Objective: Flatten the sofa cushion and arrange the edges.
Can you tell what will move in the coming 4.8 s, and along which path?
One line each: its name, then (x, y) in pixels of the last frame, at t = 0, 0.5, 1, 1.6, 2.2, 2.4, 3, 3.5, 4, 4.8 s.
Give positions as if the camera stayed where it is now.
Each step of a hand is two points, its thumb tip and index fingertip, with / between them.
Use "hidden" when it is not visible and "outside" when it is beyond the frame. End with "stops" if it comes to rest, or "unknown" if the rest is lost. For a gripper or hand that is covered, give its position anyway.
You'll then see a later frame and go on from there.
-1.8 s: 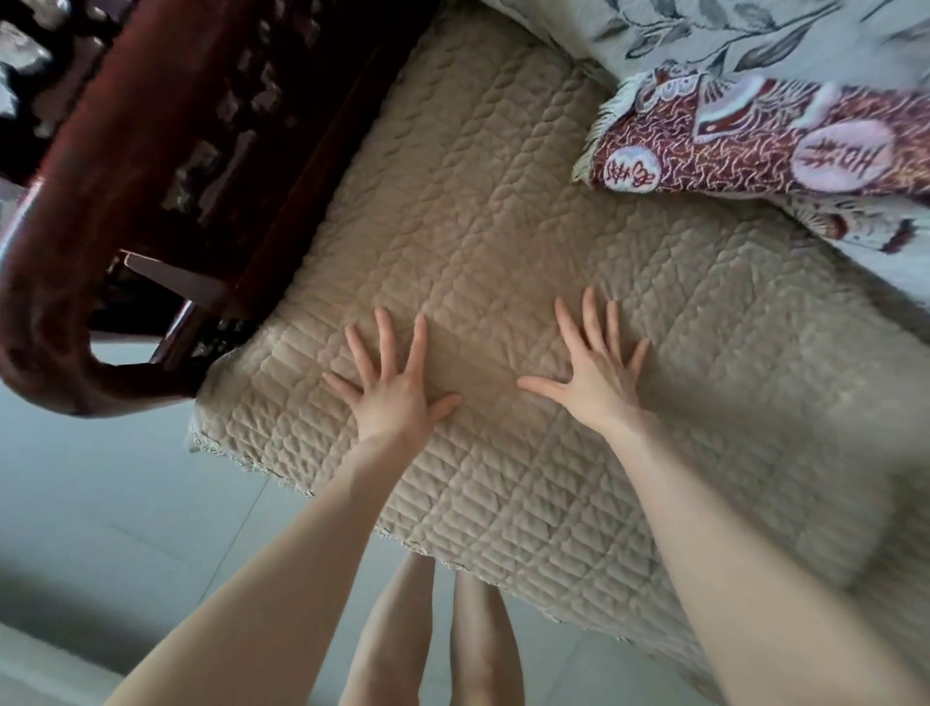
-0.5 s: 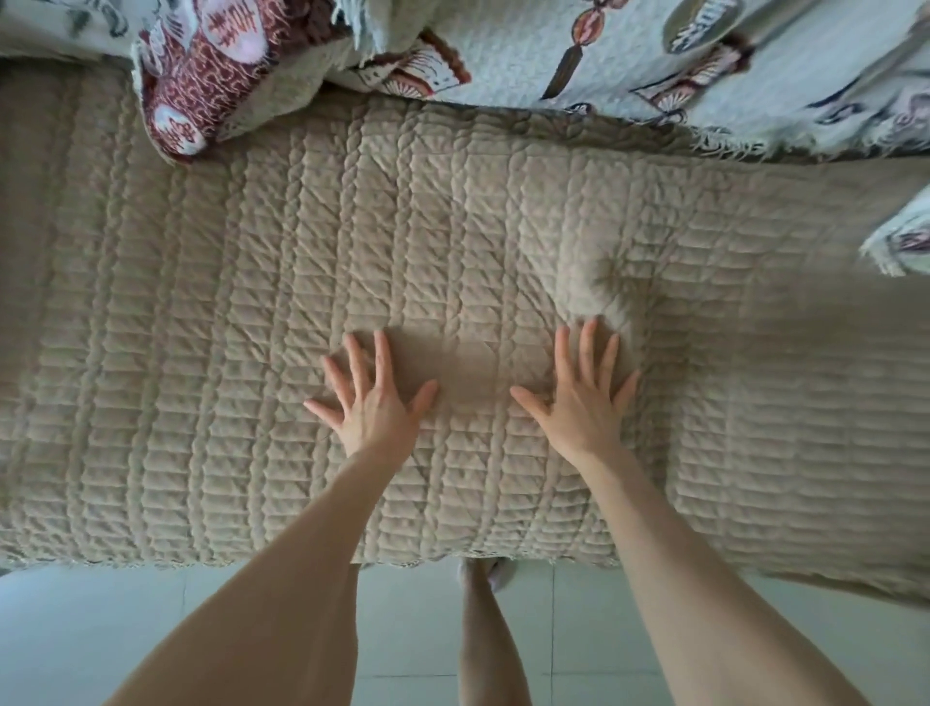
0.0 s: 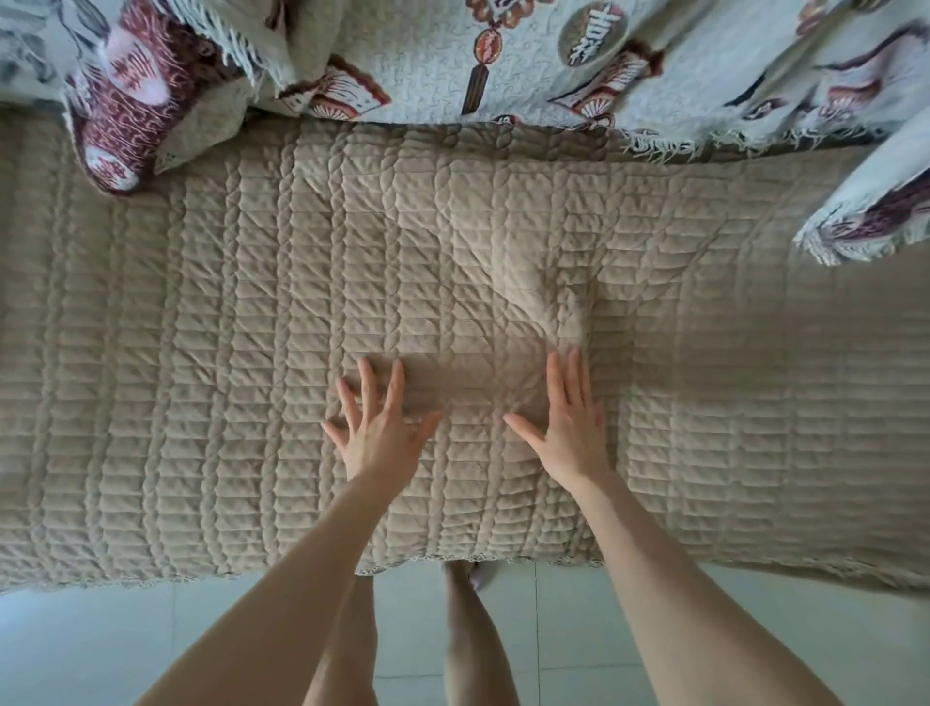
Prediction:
beige quilted sofa cushion cover: (487, 349) (476, 342) (473, 345) (898, 380) (898, 380) (898, 380) outside (924, 346) (920, 348) outside
left hand: (437, 404)/(396, 353) (470, 384)/(439, 317) (511, 338)/(479, 281) (848, 404)/(805, 329) outside outside outside outside outside outside
right hand: (504, 407)/(558, 347) (496, 381)/(546, 313) (562, 358)/(616, 304) (895, 415)/outside outside outside outside outside outside outside

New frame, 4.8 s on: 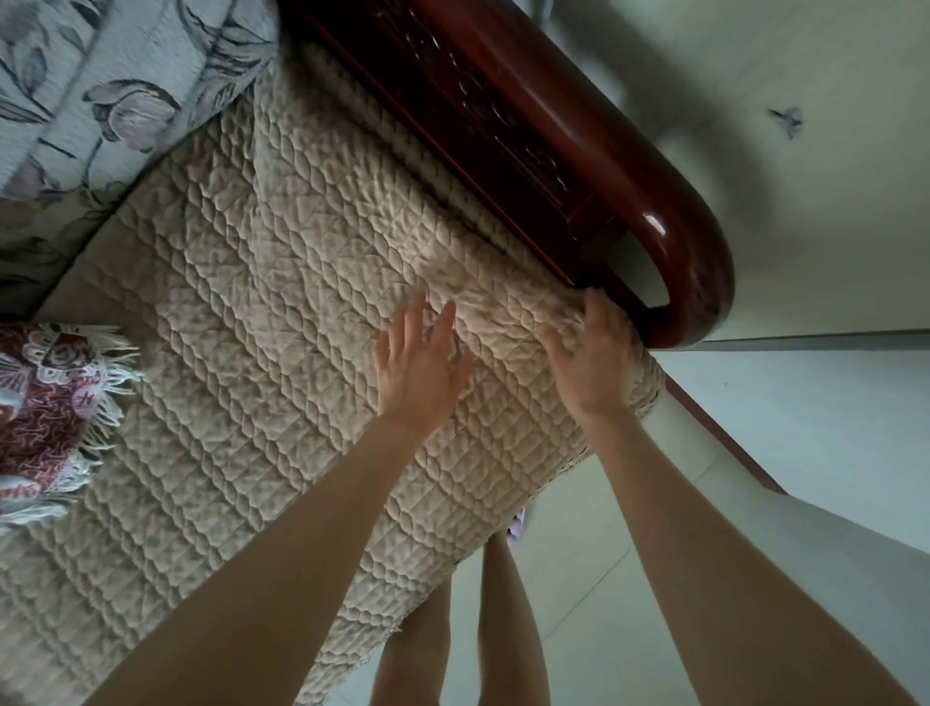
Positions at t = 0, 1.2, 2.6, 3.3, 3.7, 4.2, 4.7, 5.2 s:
beige quilted sofa cushion cover: (298, 408) (354, 382) (330, 368) (333, 367) (335, 381) (338, 384) (335, 380) (346, 372)
left hand: (468, 344)/(446, 292) (472, 232)/(477, 218) (443, 214)/(448, 183) (440, 207)/(439, 184) (406, 224)/(405, 169) (395, 203)/(382, 143) (373, 188)/(368, 144) (369, 179)/(365, 148)
right hand: (545, 320)/(587, 291) (477, 279)/(526, 273) (432, 293)/(499, 238) (420, 296)/(490, 232) (397, 279)/(459, 210) (372, 264)/(434, 181) (369, 249)/(431, 175) (347, 222)/(398, 153)

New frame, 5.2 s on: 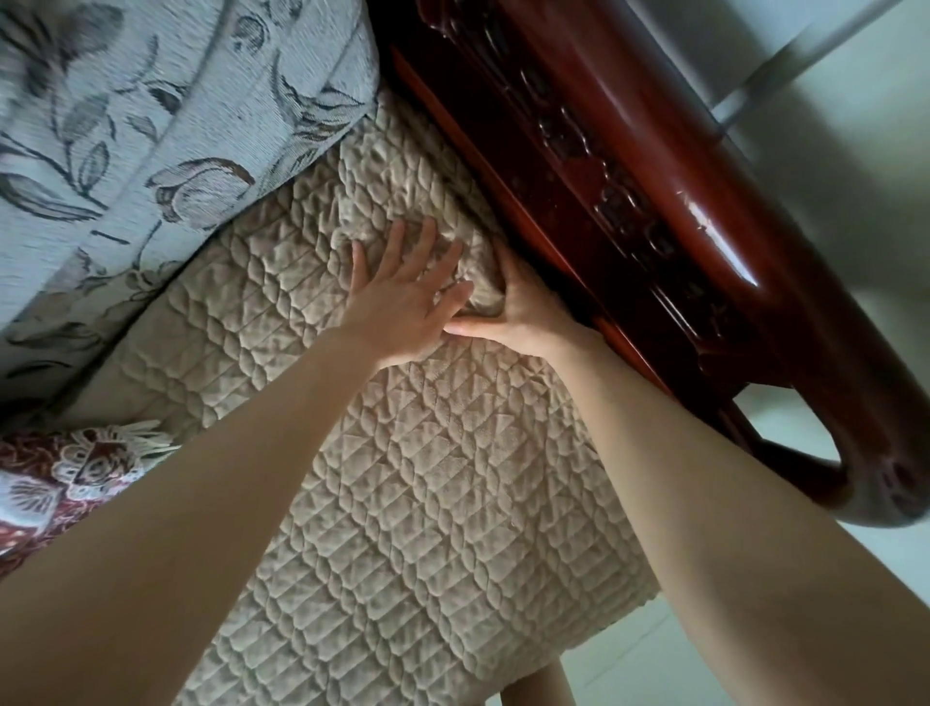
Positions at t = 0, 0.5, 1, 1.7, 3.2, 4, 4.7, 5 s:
beige quilted sofa cushion cover: (400, 459) (396, 469) (401, 463) (393, 465) (390, 426) (378, 425) (391, 429) (397, 429)
left hand: (467, 280)/(459, 232) (483, 256)/(487, 218) (462, 277)/(470, 228) (425, 290)/(427, 239) (453, 173)/(450, 169) (411, 176)/(420, 142) (448, 206)/(458, 168) (471, 246)/(478, 212)
right hand: (434, 325)/(490, 232) (506, 323)/(534, 288) (527, 311)/(535, 323) (487, 269)/(491, 251) (430, 241)/(470, 193) (395, 240)/(455, 169) (444, 319)/(504, 249) (449, 314)/(507, 248)

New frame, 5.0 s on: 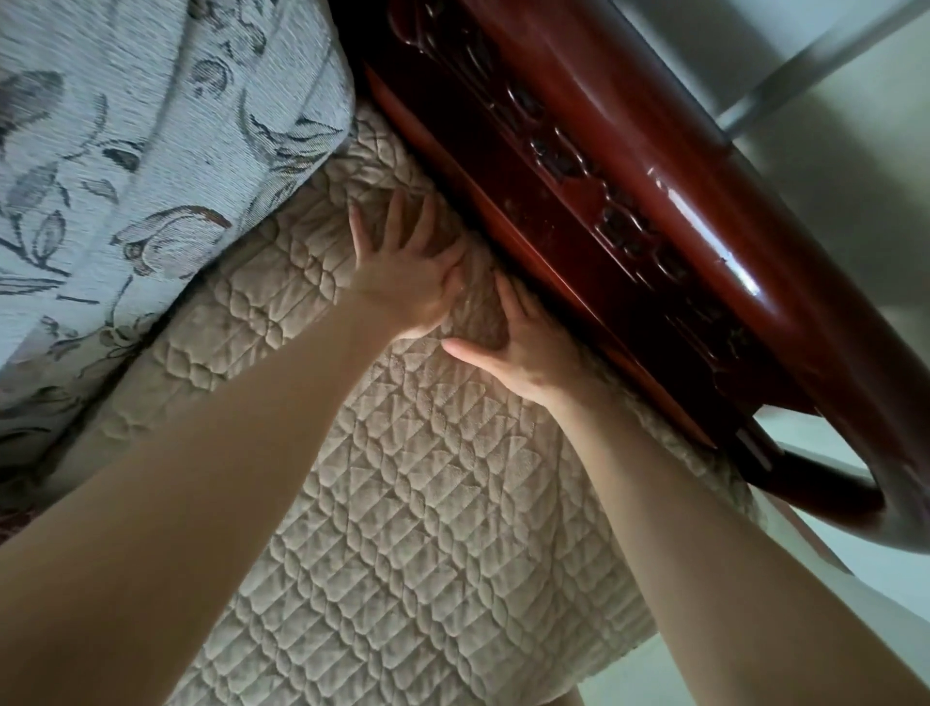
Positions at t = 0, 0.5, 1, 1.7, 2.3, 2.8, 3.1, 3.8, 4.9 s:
beige quilted sofa cushion cover: (400, 466) (405, 498) (416, 502) (409, 477) (411, 442) (424, 495) (422, 524) (418, 504) (397, 468)
left hand: (464, 268)/(469, 230) (518, 332)/(525, 291) (602, 413)/(610, 368) (627, 450)/(629, 385) (651, 445)/(642, 400) (594, 438)/(592, 373) (599, 438)/(595, 371) (519, 325)/(499, 264) (412, 191)/(388, 134)
right hand: (446, 343)/(501, 265) (526, 430)/(580, 356) (578, 487)/(637, 408) (615, 529)/(681, 442) (602, 506)/(648, 417) (598, 504)/(642, 413) (591, 514)/(654, 420) (500, 419)/(569, 329) (404, 323)/(467, 208)

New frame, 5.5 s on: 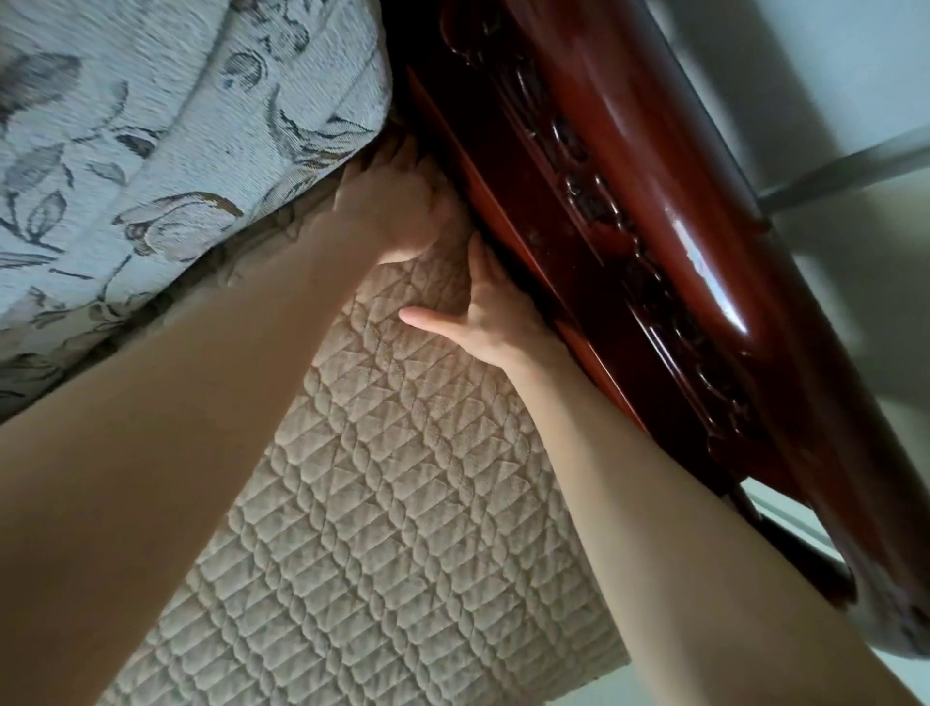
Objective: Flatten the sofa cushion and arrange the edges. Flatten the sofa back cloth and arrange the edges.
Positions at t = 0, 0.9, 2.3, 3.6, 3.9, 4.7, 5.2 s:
beige quilted sofa cushion cover: (392, 466) (389, 474) (274, 559) stops
fringed white cloth with red motifs: (52, 473) (52, 473) (52, 473) outside outside outside outside
left hand: (450, 189)/(436, 143) (513, 364)/(510, 298) (35, 524)/(34, 467) unknown
right hand: (401, 312)/(479, 224) (493, 462)/(564, 370) (106, 430)/(120, 332) unknown

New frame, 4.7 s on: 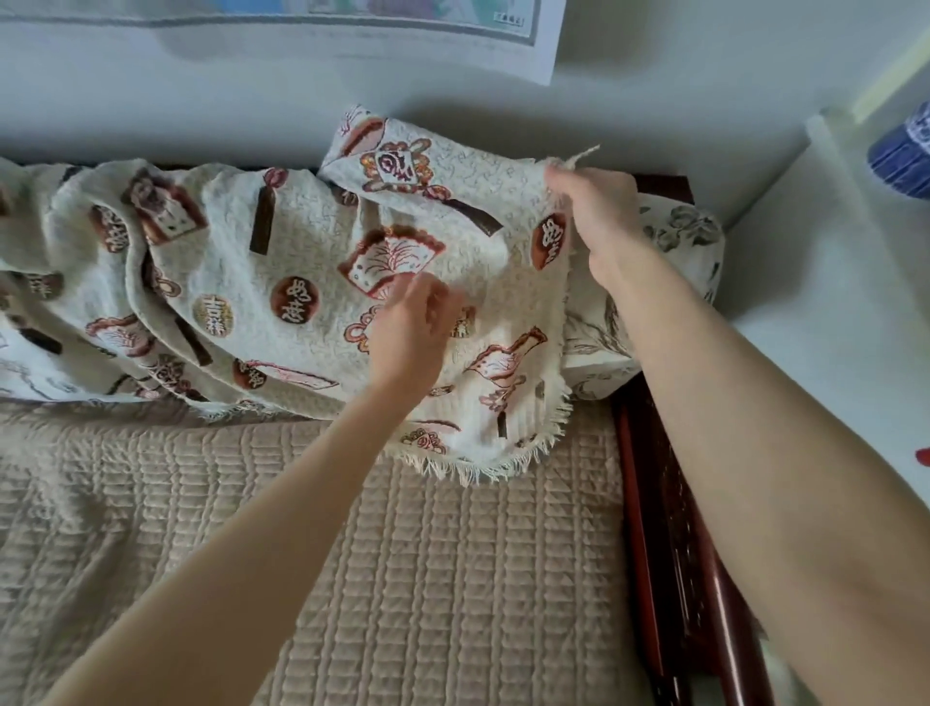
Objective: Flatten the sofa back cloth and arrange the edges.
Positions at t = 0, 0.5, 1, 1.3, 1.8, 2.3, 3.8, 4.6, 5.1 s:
fringed white cloth with red motifs: (298, 298) (313, 281) (327, 300) (328, 316) (331, 326) (337, 325) (423, 290) (431, 302) (429, 302)
grey floral back cushion: (671, 247) (671, 247) (706, 316) (702, 332) (643, 385) (628, 390) hidden hidden hidden
left hand: (456, 290)/(445, 297) (425, 212)/(410, 193) (471, 259)/(452, 223) (468, 298)/(444, 267) (469, 312)/(443, 256) (470, 318)/(444, 282) (557, 247)/(558, 195) (569, 261)/(566, 199) (575, 261)/(569, 202)
right hand: (543, 169)/(546, 189) (512, 173)/(535, 211) (625, 247)/(638, 267) (555, 232)/(589, 269) (639, 272)/(664, 285) (630, 260)/(642, 251) (743, 250)/(772, 267) (739, 301)/(756, 308) (697, 364)/(713, 363)

